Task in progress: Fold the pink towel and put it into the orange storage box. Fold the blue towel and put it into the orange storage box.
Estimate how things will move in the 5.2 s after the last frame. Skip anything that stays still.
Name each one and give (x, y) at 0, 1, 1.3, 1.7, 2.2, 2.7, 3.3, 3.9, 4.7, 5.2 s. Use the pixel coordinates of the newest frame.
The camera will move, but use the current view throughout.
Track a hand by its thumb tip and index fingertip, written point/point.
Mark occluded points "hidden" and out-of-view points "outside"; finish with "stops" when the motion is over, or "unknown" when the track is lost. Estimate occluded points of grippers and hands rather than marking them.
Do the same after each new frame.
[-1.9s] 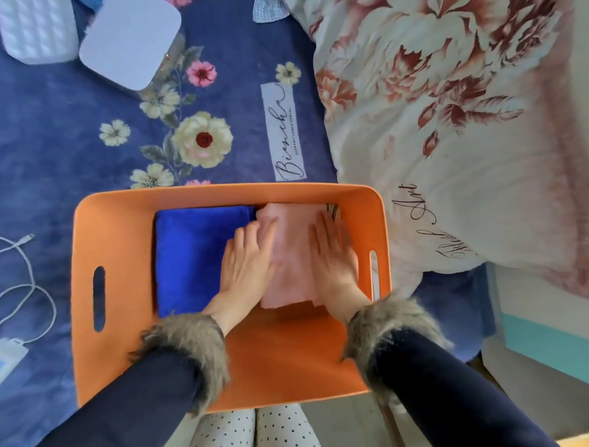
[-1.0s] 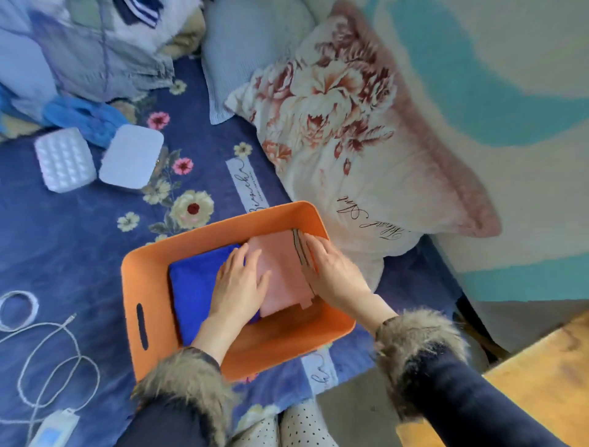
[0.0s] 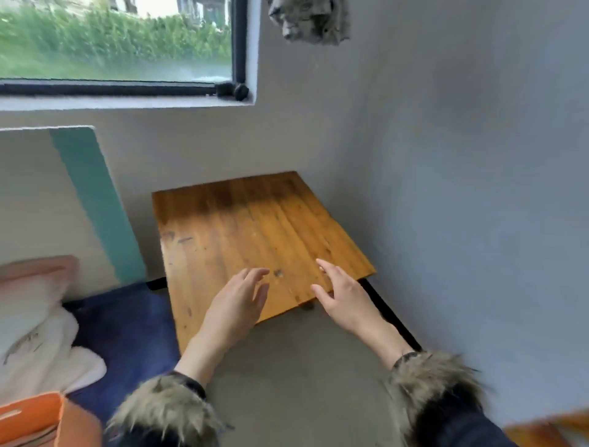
left hand: (269, 280)/(269, 265) outside outside outside outside outside unknown
right hand: (311, 283)/(315, 255) outside unknown

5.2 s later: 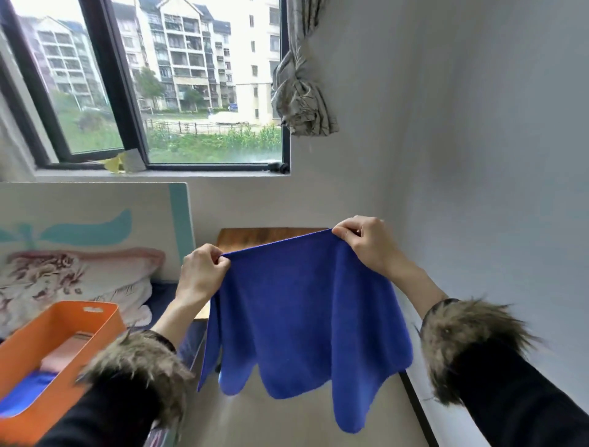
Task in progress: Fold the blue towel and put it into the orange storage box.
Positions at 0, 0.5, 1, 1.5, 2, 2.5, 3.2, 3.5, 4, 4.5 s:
blue towel: (304, 318) (257, 274) (258, 256) (267, 253) (264, 265) (253, 264) (254, 268) (249, 266) (255, 270) (256, 268)
left hand: (220, 258)/(222, 255) (218, 244)/(216, 247) (228, 237)/(227, 239) (244, 227)/(247, 227) (220, 267)/(216, 266) (203, 250)/(202, 252) (204, 270)/(201, 271) (192, 262)/(191, 263) (217, 289)/(218, 272) (233, 282)/(235, 268)
right hand: (335, 228)/(330, 236) (294, 227)/(296, 233) (289, 226)/(291, 231) (294, 221)/(295, 221) (258, 260)/(263, 257) (252, 271)/(260, 264) (241, 277)/(255, 270) (238, 281)/(253, 269) (239, 286)/(252, 271) (267, 274)/(274, 270)

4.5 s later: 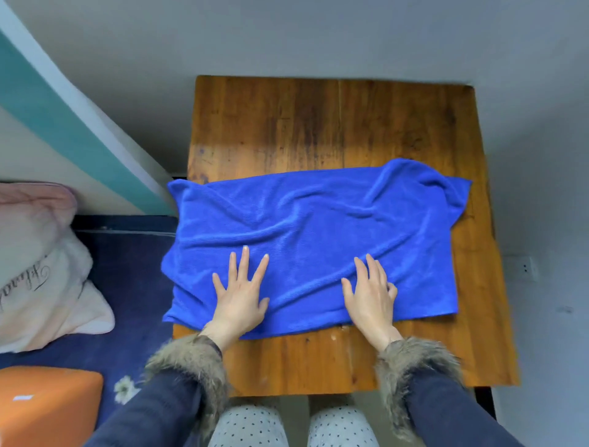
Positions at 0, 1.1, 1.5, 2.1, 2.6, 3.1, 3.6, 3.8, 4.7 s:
blue towel: (313, 244) (327, 245) (313, 244) (338, 245) (369, 244) (349, 259) (275, 256) (278, 254) (292, 272)
left hand: (267, 295)/(264, 252) (386, 279)/(391, 260) (397, 302)/(408, 288) (471, 266)/(461, 276) (521, 261)/(515, 273) (339, 258)/(342, 270) (206, 294)/(208, 298) (211, 298)/(212, 305) (199, 233)/(198, 234)
right hand: (344, 279)/(357, 256) (451, 243)/(443, 241) (461, 195)/(469, 208) (501, 197)/(512, 195) (564, 168)/(571, 180) (383, 127)/(390, 132) (243, 161)/(244, 163) (252, 170)/(250, 168) (332, 197)/(338, 196)

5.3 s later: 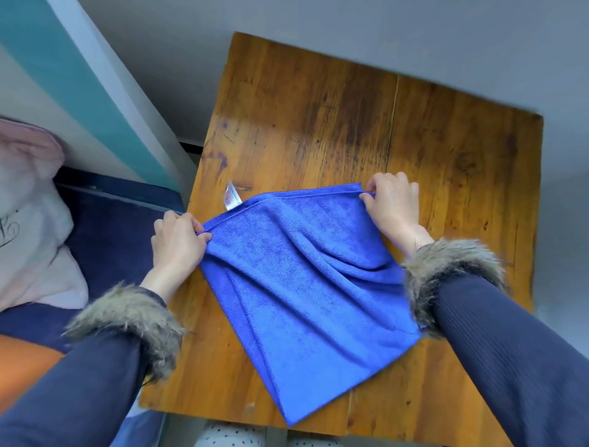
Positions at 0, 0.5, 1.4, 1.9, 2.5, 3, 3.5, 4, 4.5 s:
blue towel: (304, 290) (307, 292) (343, 305) outside hidden hidden outside outside (515, 263)
left hand: (208, 231)/(199, 232) (206, 231)/(199, 233) (225, 227)/(219, 233) outside unknown
right hand: (367, 189)/(371, 189) (347, 189)/(344, 190) (458, 177)/(454, 184) outside unknown

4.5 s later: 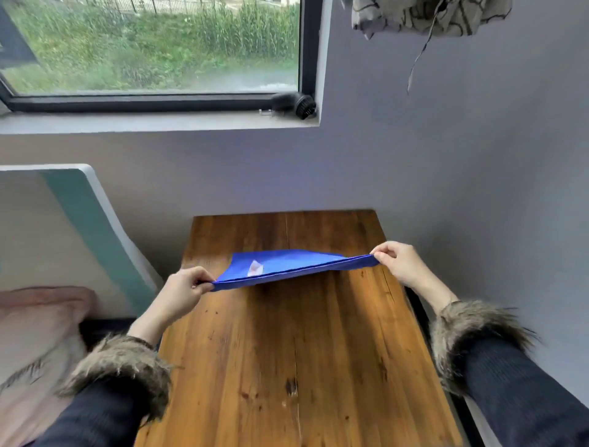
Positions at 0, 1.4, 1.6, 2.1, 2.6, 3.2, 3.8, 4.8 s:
blue towel: (290, 265) (296, 334) (295, 332) (295, 332) (294, 329) (296, 333) (297, 332) (303, 325)
left hand: (209, 286)/(213, 286) (239, 300)/(241, 303) (237, 302)/(239, 304) (239, 296)/(234, 295) (232, 312)/(224, 304) (264, 336)/(260, 316) (233, 333)/(226, 334) (268, 322)/(269, 313)
right hand: (376, 255)/(371, 257) (358, 295)/(354, 297) (358, 294)/(353, 295) (350, 290)/(356, 291) (363, 312)/(365, 314) (334, 322)/(339, 306) (283, 344)/(288, 323) (318, 333)/(319, 314)

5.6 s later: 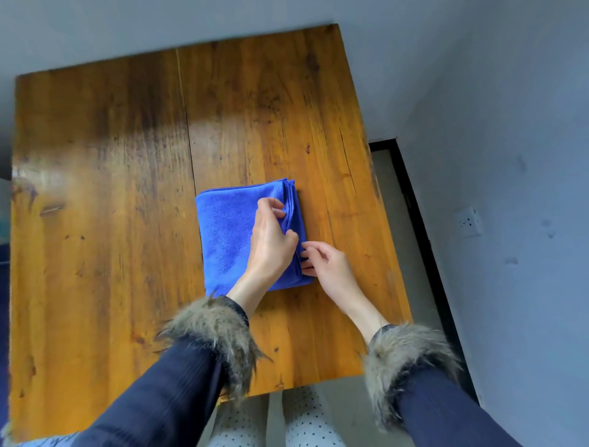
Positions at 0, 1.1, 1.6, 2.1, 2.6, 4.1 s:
blue towel: (248, 238) (256, 238) (257, 241) (255, 241) (254, 243) outside
left hand: (286, 232)/(282, 209) (251, 237)/(251, 213) (247, 236)/(248, 209) (207, 242)/(203, 237) (217, 246)/(212, 236) outside
right hand: (310, 247)/(300, 242) (272, 221)/(273, 194) (273, 222)/(279, 193) (294, 225)/(298, 237) (288, 229)/(287, 225) outside

